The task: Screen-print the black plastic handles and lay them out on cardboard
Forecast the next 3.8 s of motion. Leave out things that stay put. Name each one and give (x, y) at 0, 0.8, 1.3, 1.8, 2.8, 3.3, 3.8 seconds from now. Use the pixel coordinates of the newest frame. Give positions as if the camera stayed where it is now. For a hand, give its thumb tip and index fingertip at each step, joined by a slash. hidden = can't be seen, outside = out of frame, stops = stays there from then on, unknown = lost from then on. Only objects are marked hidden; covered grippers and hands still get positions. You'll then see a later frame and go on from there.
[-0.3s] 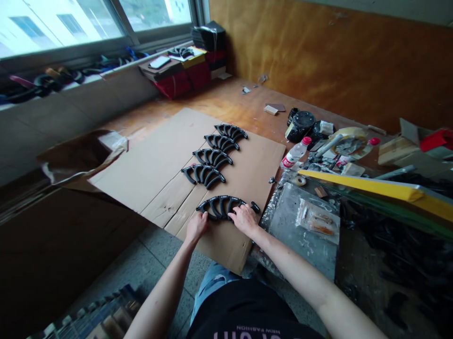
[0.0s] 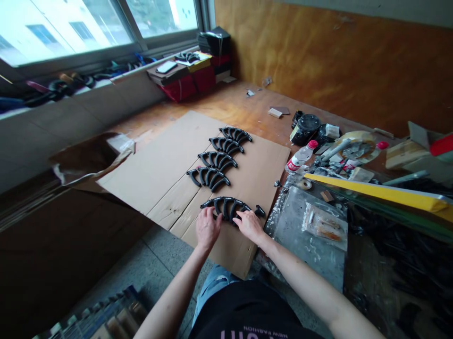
screen printing frame with yellow edge: (386, 196) (386, 196) (386, 196) (386, 196) (331, 245) (308, 242) (309, 242)
small wooden squeegee: (361, 175) (361, 175) (361, 175) (361, 175) (361, 175) (344, 215) (353, 239)
bunch of nested black handles: (225, 207) (196, 198) stops
curved black plastic handle: hidden hidden (437, 331) (383, 256) hidden hidden hidden
left hand: (221, 215)/(216, 210) (207, 212)/(199, 198) unknown
right hand: (234, 218)/(237, 213) (227, 224)/(227, 216) (426, 322)/(434, 324) (379, 261)/(376, 252) unknown

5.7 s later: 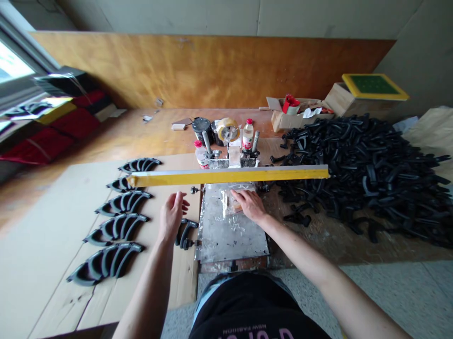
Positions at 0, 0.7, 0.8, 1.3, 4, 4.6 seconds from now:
screen printing frame with yellow edge: (230, 173) (236, 221) stops
small wooden squeegee: (234, 156) (234, 156) (234, 156) (232, 203) (233, 171) (231, 197)
left hand: (181, 194)/(185, 197) (188, 209)/(197, 206) (200, 219)/(199, 211) stops
right hand: (242, 201)/(233, 193) (266, 179)/(263, 172) (252, 176)/(252, 162) (240, 205)/(239, 207) (252, 174)/(251, 164) (237, 199)/(233, 202)

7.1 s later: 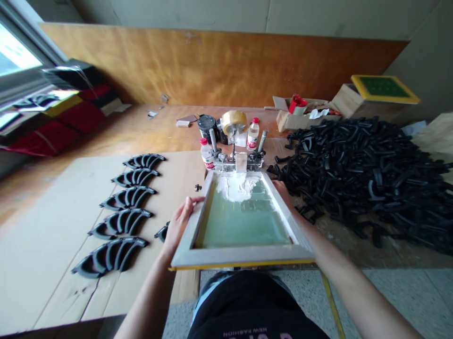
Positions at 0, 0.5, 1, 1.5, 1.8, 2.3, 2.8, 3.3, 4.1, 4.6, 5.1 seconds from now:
screen printing frame with yellow edge: (241, 217) (239, 219) (240, 219) (242, 182) (272, 161) stops
small wooden squeegee: (241, 163) (236, 196) (237, 203) (241, 154) stops
bunch of nested black handles: hidden (174, 230) (174, 230) (174, 230) (174, 230) (174, 230) (173, 232) (169, 233) (163, 224) stops
curved black plastic handle: hidden hidden hidden (243, 200) (243, 200) (172, 250) hidden hidden hidden hidden hidden
curved black plastic handle: hidden hidden hidden hidden hidden hidden (272, 193) (238, 198) (242, 200) stops
left hand: (194, 198)/(205, 201) (209, 218)/(207, 212) (208, 218)/(205, 211) (188, 176)/(198, 174) (206, 188)/(213, 189) (165, 244)/(178, 249) (162, 247)/(163, 255) (171, 244)/(168, 238) (166, 237)/(168, 227) (168, 235)/(166, 227) (163, 241)/(163, 231)
right hand: (268, 187)/(261, 188) (240, 196)/(238, 198) (238, 204)/(235, 203) (268, 167)/(269, 164) (246, 202)/(247, 196) (282, 189)/(281, 187) (268, 196)/(269, 190) (234, 204)/(232, 203) (176, 229)/(179, 228) (177, 230)/(177, 229) (167, 239)/(166, 233)

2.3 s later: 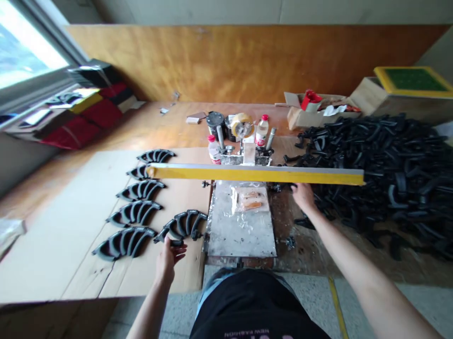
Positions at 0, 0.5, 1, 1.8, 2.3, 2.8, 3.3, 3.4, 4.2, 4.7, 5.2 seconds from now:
bunch of nested black handles: (183, 225) (176, 227) (170, 229) (164, 219) (165, 219) (164, 220) (164, 218) (166, 210) (186, 154) stops
curved black plastic handle: hidden (278, 193) (243, 197) (247, 198) stops
left hand: (171, 237)/(183, 243) (168, 239)/(170, 247) (176, 237)/(174, 231) (173, 230)/(174, 221) (174, 228)/(173, 221) (170, 234)/(170, 224) (170, 244)/(163, 233) (169, 245)/(160, 235) (176, 224)/(174, 216) (176, 223)/(174, 218) (183, 216)/(178, 212)
right hand: (289, 189)/(288, 187) (274, 196)/(275, 190) (239, 202)/(237, 201) (182, 224)/(185, 223) (183, 224)/(182, 223) (173, 232)/(173, 226) (170, 233)/(173, 227) (165, 226)/(171, 218) (177, 161)/(183, 158) (178, 205)/(178, 201) (315, 217)/(304, 207)

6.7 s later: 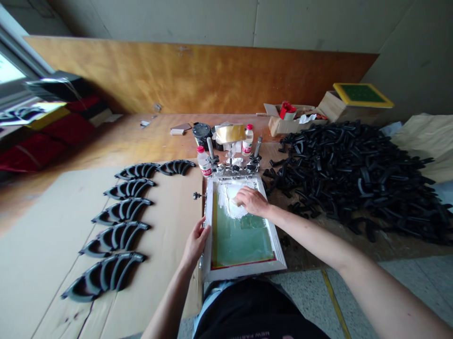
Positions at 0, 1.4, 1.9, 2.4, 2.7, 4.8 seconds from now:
screen printing frame with yellow edge: (242, 228) (242, 183) (242, 183) (243, 227) (241, 227) (239, 182)
small wooden squeegee: (239, 200) (239, 165) (239, 165) (239, 165) (237, 179) (243, 167)
curved black plastic handle: hidden (300, 204) (254, 201) hidden hidden hidden
right hand: (244, 204)/(241, 207) (304, 206)/(296, 202) (263, 204)/(258, 201) (271, 193)/(264, 195) (239, 183)/(236, 176) (302, 223)/(294, 218)

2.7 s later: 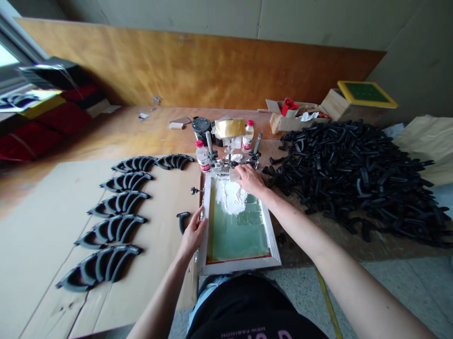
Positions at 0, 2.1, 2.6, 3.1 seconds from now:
screen printing frame with yellow edge: (237, 223) (236, 177) (236, 177) (239, 223)
small wooden squeegee: (235, 174) (242, 164) stops
curved black plastic handle: hidden (294, 219) (239, 202) hidden
right hand: (238, 179)/(235, 172) (298, 221)/(292, 216) (242, 206)/(235, 199) (269, 183)/(264, 176)

